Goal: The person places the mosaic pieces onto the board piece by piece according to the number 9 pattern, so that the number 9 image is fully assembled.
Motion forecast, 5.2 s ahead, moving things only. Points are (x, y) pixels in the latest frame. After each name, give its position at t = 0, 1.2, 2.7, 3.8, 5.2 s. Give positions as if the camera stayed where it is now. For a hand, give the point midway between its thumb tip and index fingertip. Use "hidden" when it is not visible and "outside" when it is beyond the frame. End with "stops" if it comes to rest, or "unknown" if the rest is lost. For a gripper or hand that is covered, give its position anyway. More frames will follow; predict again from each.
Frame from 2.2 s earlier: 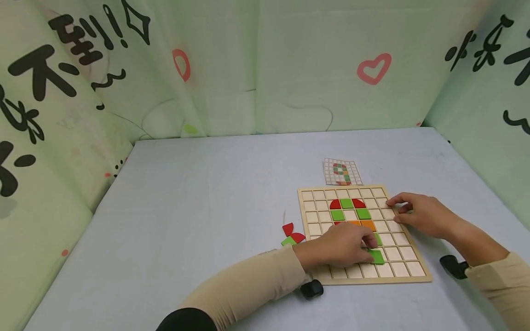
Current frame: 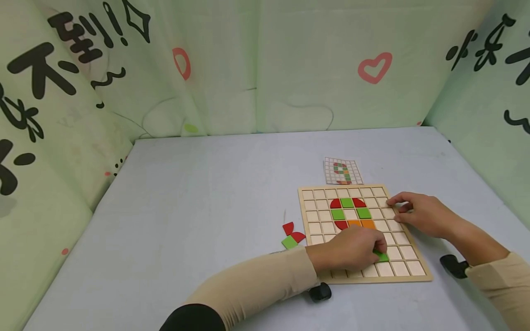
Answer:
left hand: (387, 254) (386, 253) (365, 242) (329, 222) (303, 223)

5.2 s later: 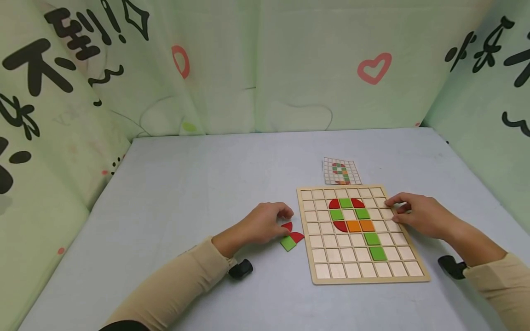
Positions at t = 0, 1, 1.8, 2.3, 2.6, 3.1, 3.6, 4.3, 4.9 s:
red quarter-circle tile: (287, 226) (288, 226) (291, 222) (308, 222) (320, 226) (331, 231) (341, 237) (369, 247) (382, 256)
left hand: (302, 223) (298, 224) (301, 220) (318, 221) (329, 224) (340, 229) (349, 235) (376, 244) (388, 252)

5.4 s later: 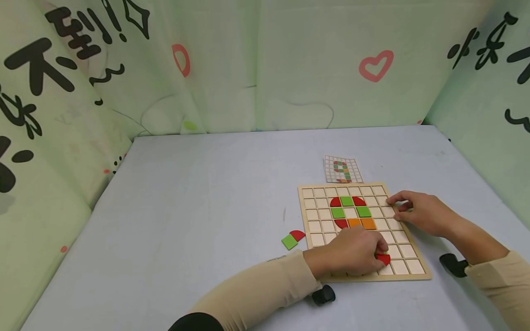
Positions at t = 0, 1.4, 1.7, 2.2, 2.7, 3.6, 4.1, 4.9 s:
left hand: (392, 255) (394, 262) (393, 261) (394, 262) (393, 262) (393, 260) (398, 261) (398, 264)

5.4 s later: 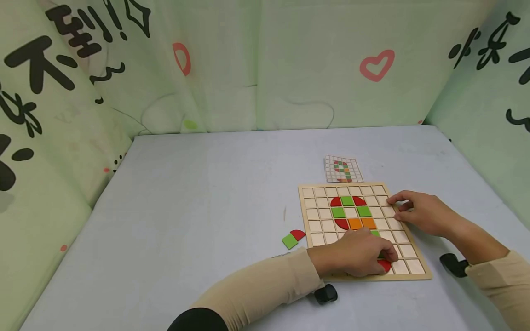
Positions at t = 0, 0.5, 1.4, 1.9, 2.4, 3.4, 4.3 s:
left hand: (398, 265) (397, 266) (368, 247) (332, 229) (305, 229) (301, 239) (299, 235)

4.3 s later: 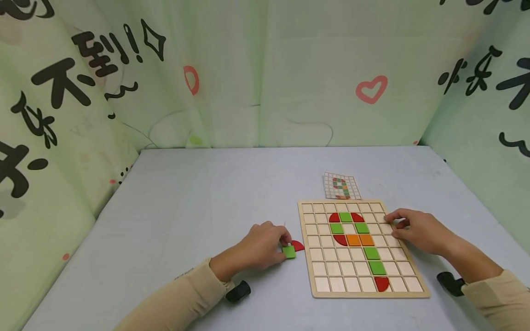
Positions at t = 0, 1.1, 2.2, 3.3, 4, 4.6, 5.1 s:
green square tile: (289, 251) (319, 260) (352, 275) (370, 284) stops
left hand: (298, 248) (326, 256) (358, 270) (378, 280) stops

